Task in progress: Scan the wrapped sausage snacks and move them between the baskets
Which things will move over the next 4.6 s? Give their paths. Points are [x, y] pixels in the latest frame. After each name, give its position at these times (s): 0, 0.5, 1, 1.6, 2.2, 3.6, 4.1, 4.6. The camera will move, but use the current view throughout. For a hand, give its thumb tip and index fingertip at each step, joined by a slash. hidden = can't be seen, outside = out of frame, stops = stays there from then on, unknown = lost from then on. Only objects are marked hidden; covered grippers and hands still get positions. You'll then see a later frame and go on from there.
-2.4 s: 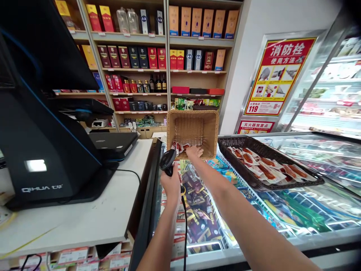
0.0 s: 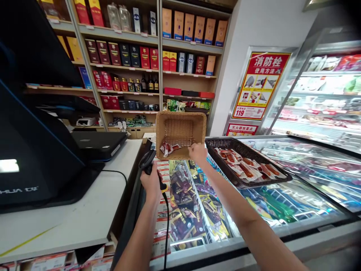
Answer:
black handheld barcode scanner: [148, 163] [153, 165] [169, 165] [174, 166] [180, 168] [137, 163] [145, 163] [174, 167]
wrapped sausage snack: hidden [170, 149] [199, 159] [200, 156] [200, 157] hidden hidden hidden
wrapped sausage snack: hidden hidden hidden hidden hidden hidden [167, 148] [201, 159]
left hand: [157, 159]/[153, 168] [160, 162]/[158, 171] [180, 166]/[172, 173] [183, 168]/[175, 175] [187, 171]/[178, 179] [144, 160]/[140, 167] [152, 162]/[151, 169] [182, 169]/[176, 176]
right hand: [189, 148]/[191, 149] [173, 153]/[173, 153] [203, 160]/[202, 160] [204, 159]/[202, 159] [203, 160]/[202, 160] [182, 150]/[182, 152] [169, 151]/[168, 151] [209, 162]/[207, 168]

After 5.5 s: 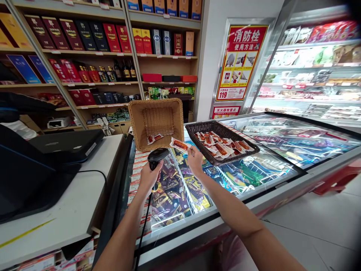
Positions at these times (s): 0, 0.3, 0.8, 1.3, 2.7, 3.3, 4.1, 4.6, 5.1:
black handheld barcode scanner: [156, 160] [157, 159] [156, 158] [122, 158] [151, 160] [158, 161] [151, 160] [132, 161] [131, 162]
wrapped sausage snack: [180, 145] [180, 145] [186, 140] hidden hidden hidden hidden hidden hidden
wrapped sausage snack: [151, 139] [151, 139] [151, 139] [151, 139] [180, 149] [180, 150] hidden hidden hidden
wrapped sausage snack: [159, 136] [159, 136] [159, 136] [159, 136] [159, 136] [159, 136] [159, 136] [159, 136] [153, 142]
left hand: [164, 161]/[158, 169] [164, 161]/[158, 170] [164, 160]/[157, 168] [137, 153]/[133, 162] [161, 160]/[154, 168] [166, 163]/[158, 171] [159, 160]/[153, 168] [147, 158]/[145, 165] [146, 159]/[146, 165]
right hand: [189, 148]/[187, 153] [188, 148]/[187, 154] [196, 143]/[193, 146] [197, 141]/[199, 136] [189, 148]/[188, 152] [189, 149]/[188, 152] [212, 140]/[216, 136] [157, 148]/[160, 145] [146, 141]/[151, 143]

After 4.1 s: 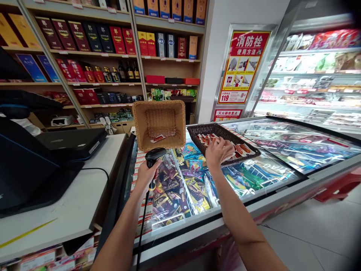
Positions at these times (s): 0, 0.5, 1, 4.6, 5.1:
black handheld barcode scanner: [154, 158] [134, 159] [130, 160] [156, 187] [156, 187]
black smartphone: hidden hidden hidden outside [140, 254]
left hand: [162, 159]/[155, 167] [149, 157]/[147, 164] [149, 158]/[148, 164] unknown
right hand: [214, 141]/[217, 138] [159, 148]/[161, 145] [148, 140]/[152, 142] [119, 261]/[109, 252] [151, 233]/[146, 233]

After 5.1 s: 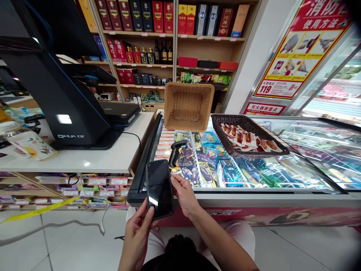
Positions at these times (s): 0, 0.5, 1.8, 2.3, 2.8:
left hand: [153, 206]/[150, 195] [154, 207]/[152, 194] [156, 207]/[153, 193] stops
right hand: [169, 176]/[164, 178] [171, 184]/[168, 176] [163, 190]/[169, 168] [170, 189]/[171, 167] [171, 196]/[169, 168]

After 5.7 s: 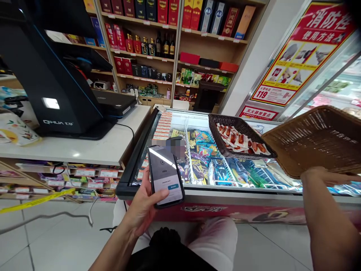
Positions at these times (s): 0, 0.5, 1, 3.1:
tan wicker basket: [319, 143] [300, 141] stops
black smartphone: hidden [164, 173] [161, 174] [146, 170]
right hand: [330, 160]/[360, 156] [308, 155]/[341, 164] unknown

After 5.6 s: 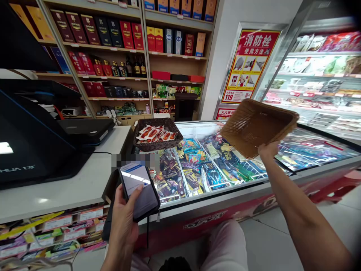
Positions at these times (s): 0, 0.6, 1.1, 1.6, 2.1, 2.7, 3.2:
tan wicker basket: [258, 128] [220, 127] stops
black smartphone: hidden [135, 194] [135, 196] [138, 196] [139, 199] [129, 203] [138, 196]
right hand: [261, 147]/[274, 142] [231, 139]/[241, 135] [196, 153]/[205, 146] [188, 163]/[192, 155] [189, 163]/[192, 156] stops

